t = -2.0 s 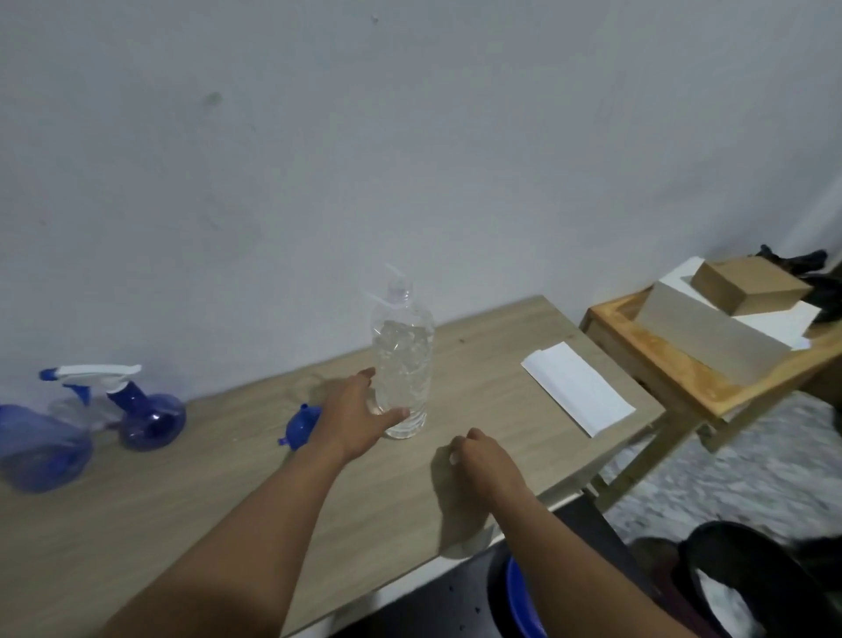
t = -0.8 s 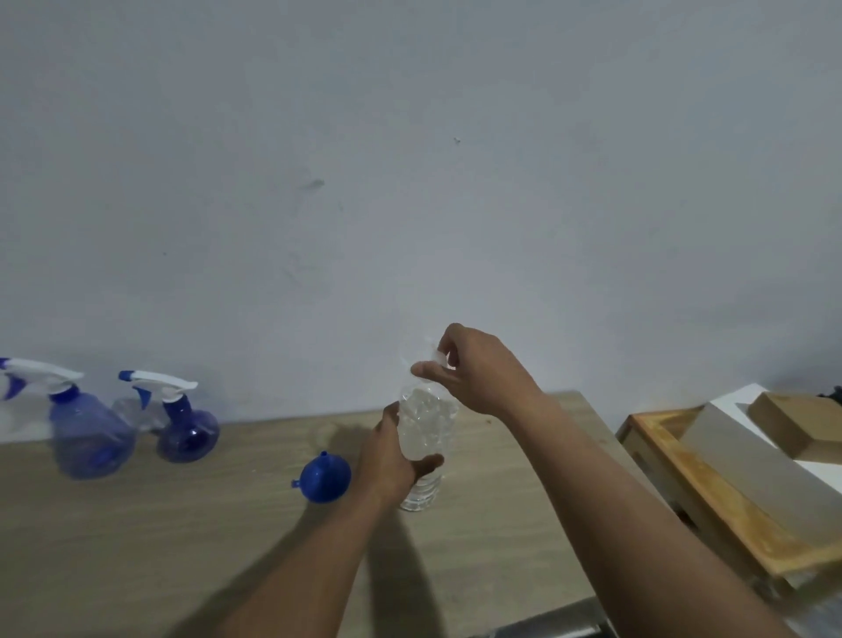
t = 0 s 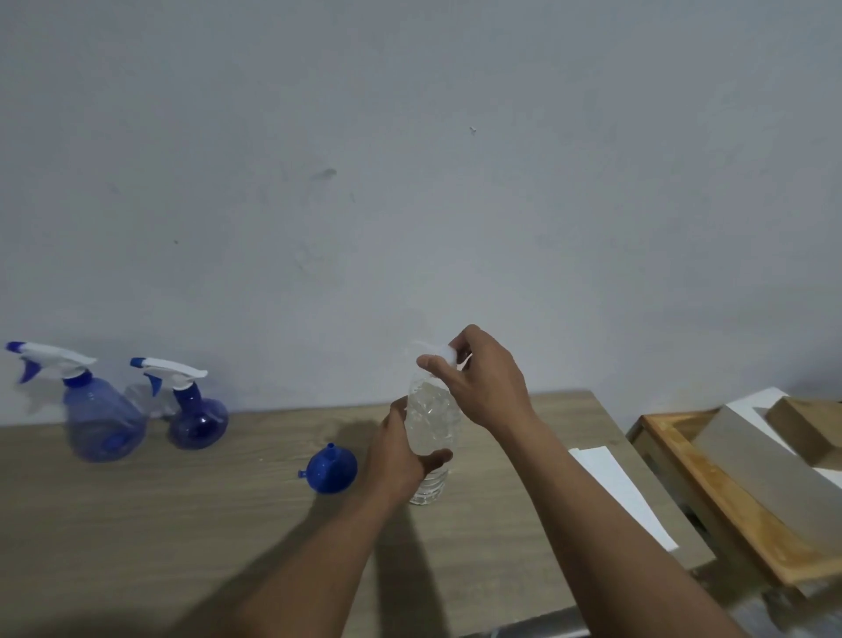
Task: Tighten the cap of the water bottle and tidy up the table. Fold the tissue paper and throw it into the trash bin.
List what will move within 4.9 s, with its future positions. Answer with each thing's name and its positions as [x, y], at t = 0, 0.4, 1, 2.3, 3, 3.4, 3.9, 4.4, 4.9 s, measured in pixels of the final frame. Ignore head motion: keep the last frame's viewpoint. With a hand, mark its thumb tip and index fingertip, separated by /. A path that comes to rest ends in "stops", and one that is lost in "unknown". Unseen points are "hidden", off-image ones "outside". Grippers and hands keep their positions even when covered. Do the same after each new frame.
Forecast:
clear plastic water bottle: [432, 424] [431, 423] [435, 422] [345, 362] [352, 418] stops
white bottle cap: [445, 355] [445, 354] [444, 355] [336, 296] stops
small blue funnel: [330, 468] [330, 468] [341, 457] [283, 425] stops
white tissue sheet: [625, 493] [625, 493] [625, 493] [625, 493] [625, 493] [625, 493] [625, 493] [607, 498] [610, 492]
left hand: [458, 451]/[411, 400] [456, 449]/[411, 399] [360, 458]/[337, 424] [285, 430]/[269, 410] [274, 434]/[267, 417] [385, 436]/[389, 414] [538, 476]/[546, 454] [572, 494]/[574, 487] [595, 481]/[594, 478]
right hand: [425, 354]/[452, 356] [430, 350]/[444, 352] [406, 459]/[450, 402] [315, 397]/[352, 364] [338, 415]/[376, 372] [437, 463]/[464, 441] [596, 529]/[606, 517] [608, 527]/[613, 525] [625, 512]/[631, 515]

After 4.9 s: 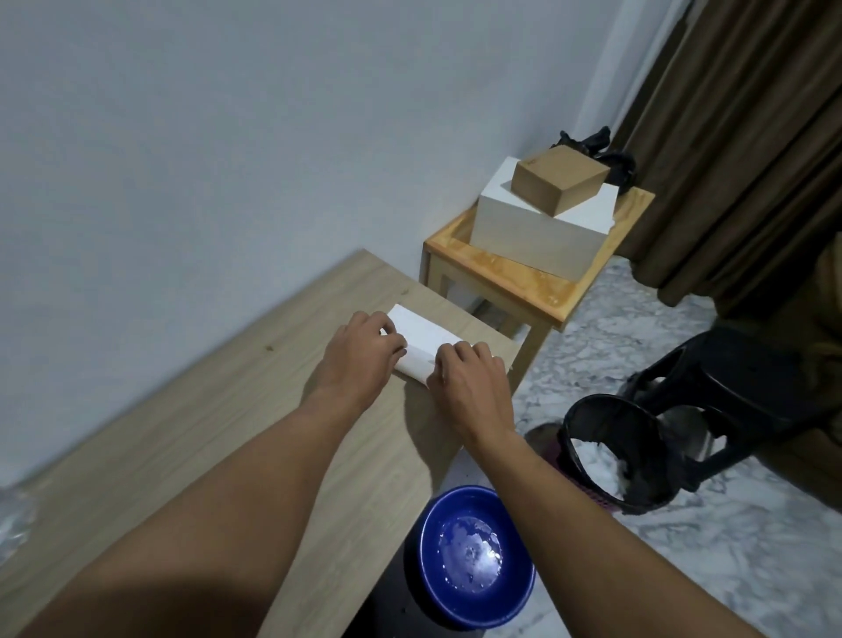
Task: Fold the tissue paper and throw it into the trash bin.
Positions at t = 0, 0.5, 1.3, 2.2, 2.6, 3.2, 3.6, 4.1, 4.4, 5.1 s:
white tissue sheet: [424, 342] [424, 346] [427, 328] [419, 310] [415, 285] [294, 340] outside outside outside outside
left hand: [399, 354]/[397, 351] [404, 297]/[402, 298] [395, 248]/[400, 247] [372, 208]/[374, 204] [378, 208]/[382, 204] [160, 390]/[168, 389] outside unknown
right hand: [438, 367]/[445, 366] [463, 311]/[459, 314] [471, 265]/[465, 281] [471, 227]/[454, 234] [481, 217]/[468, 221] [330, 349]/[312, 351] outside unknown

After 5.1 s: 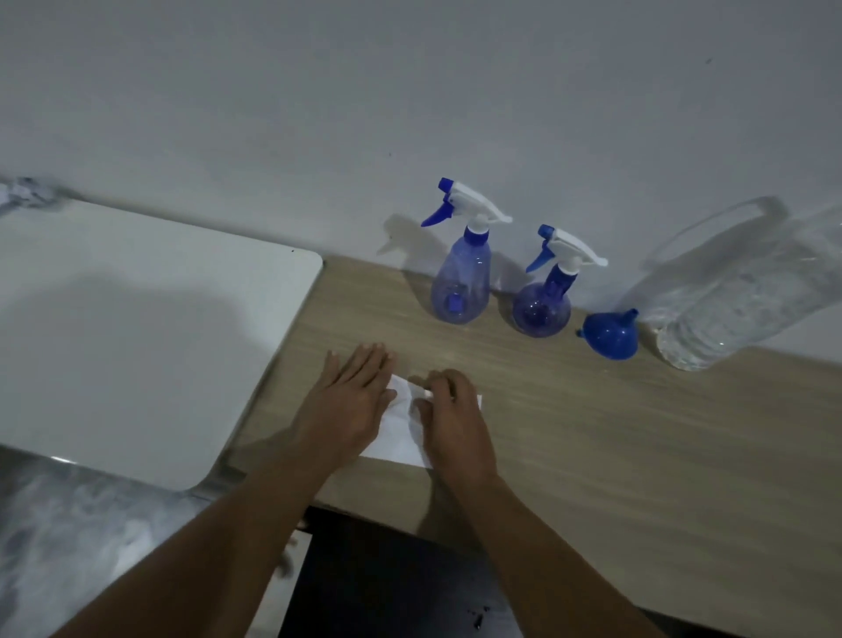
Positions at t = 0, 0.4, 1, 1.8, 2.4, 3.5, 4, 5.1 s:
white tissue sheet: [401, 424] [399, 417] [443, 378] [672, 423] [720, 476] [402, 437] [534, 506] [706, 584]
left hand: [384, 395]/[381, 370] [380, 404]/[381, 377] [434, 382]/[423, 339] [671, 424]/[653, 377] [715, 483]/[709, 435] [390, 457]/[376, 403] [539, 532]/[507, 455] [731, 622]/[695, 540]
right hand: [425, 405]/[430, 386] [419, 436]/[426, 402] [452, 388]/[464, 347] [698, 435]/[696, 396] [737, 504]/[733, 449] [428, 487]/[428, 435] [568, 539]/[553, 479] outside/[706, 573]

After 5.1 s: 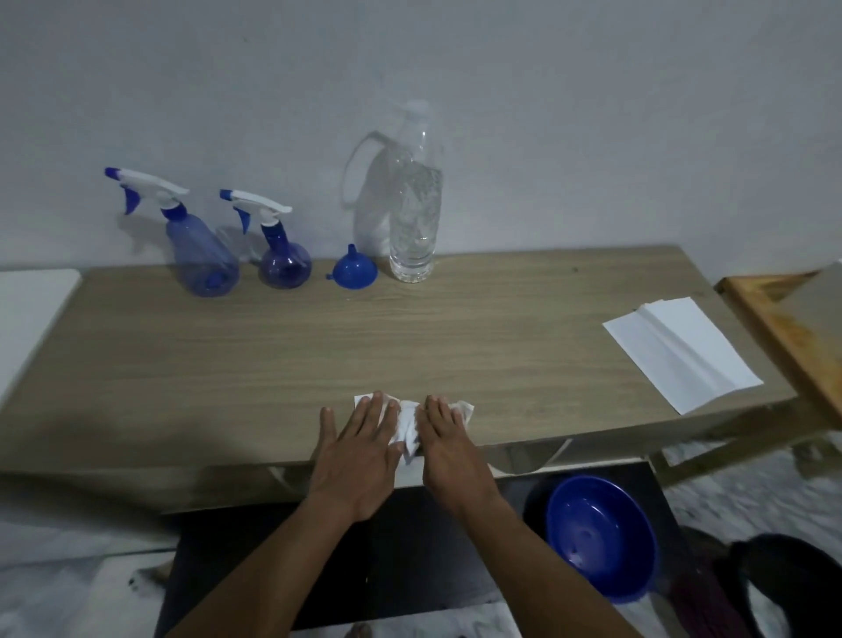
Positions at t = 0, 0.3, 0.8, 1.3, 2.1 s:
white tissue sheet: [408, 425] [353, 430] [488, 422] outside outside
left hand: [398, 437]/[392, 396] [335, 437]/[345, 403] [472, 408]/[480, 407] outside outside
right hand: [438, 473]/[424, 421] [386, 442]/[367, 411] [523, 431]/[507, 424] outside outside

